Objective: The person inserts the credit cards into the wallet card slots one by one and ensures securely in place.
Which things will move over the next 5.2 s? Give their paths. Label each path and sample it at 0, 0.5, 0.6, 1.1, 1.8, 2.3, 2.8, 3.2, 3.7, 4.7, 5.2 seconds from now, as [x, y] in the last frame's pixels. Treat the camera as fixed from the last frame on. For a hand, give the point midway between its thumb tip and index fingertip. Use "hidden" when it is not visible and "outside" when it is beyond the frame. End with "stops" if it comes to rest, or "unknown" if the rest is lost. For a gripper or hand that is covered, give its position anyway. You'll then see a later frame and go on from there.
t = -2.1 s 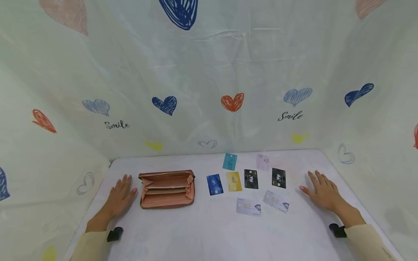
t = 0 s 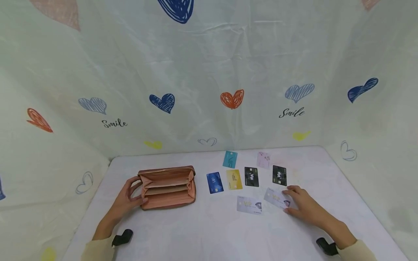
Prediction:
pale lavender credit card: [277, 199] [277, 199] [277, 199] [277, 199] [276, 200] [275, 202] [262, 194] [245, 189] [225, 180] [182, 169] [168, 167]
right hand: [283, 204] [281, 206] [280, 205] [280, 205] [281, 205] [279, 201] [267, 194] [250, 187] [230, 178] [186, 168] [171, 166]

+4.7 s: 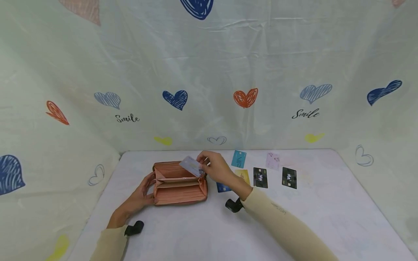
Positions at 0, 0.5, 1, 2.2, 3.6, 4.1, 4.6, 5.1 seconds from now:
pale lavender credit card: [192, 167] [178, 164] [170, 161] [169, 164] [167, 165] stops
right hand: [196, 166] [181, 163] [172, 161] [168, 161] [166, 163] [163, 166] [165, 169] [168, 169]

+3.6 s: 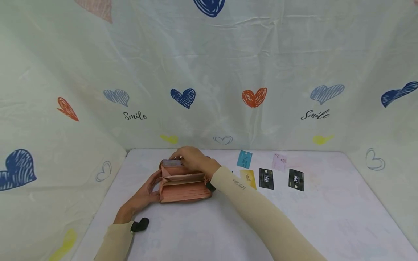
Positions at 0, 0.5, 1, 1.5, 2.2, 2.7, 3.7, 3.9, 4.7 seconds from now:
right hand: [172, 161] [169, 164] [171, 167] [174, 167] [210, 170] [240, 176] [266, 206] [265, 207] [263, 210]

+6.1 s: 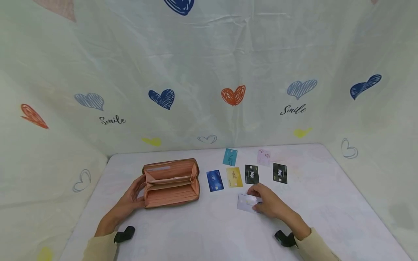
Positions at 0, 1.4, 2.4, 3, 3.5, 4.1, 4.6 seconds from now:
pale lavender credit card: [250, 204] [217, 171] [187, 155] [184, 158] [183, 162] [182, 165] [181, 166]
right hand: [249, 205] [222, 170] [190, 154] [186, 155] [180, 160] [179, 162] [180, 169]

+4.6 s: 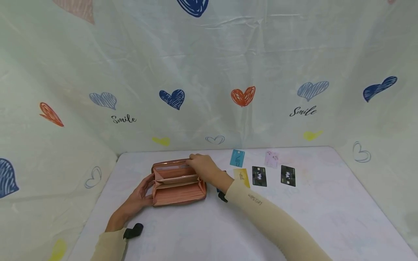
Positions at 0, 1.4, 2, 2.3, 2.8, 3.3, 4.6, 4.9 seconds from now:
blue VIP card: [221, 183] [221, 183] [221, 183] [222, 182] [222, 180] [218, 180] [222, 179] [218, 173]
right hand: [188, 169] [217, 173] [226, 180] [225, 181] [218, 181] [215, 181] [222, 174] [219, 168]

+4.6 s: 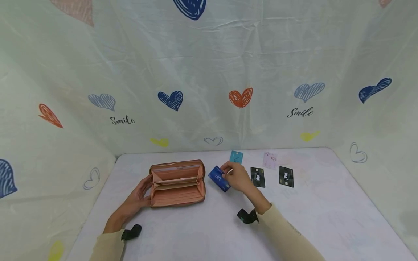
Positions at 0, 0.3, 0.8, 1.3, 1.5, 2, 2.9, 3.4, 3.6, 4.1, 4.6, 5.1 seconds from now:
blue VIP card: [219, 179] [216, 174] [199, 166] [182, 165] [178, 164] [170, 163] [166, 165] [164, 167] stops
right hand: [220, 175] [217, 168] [201, 161] [184, 160] [178, 160] [170, 160] [164, 163] [162, 165] [162, 166] [161, 168] [159, 168] [158, 170]

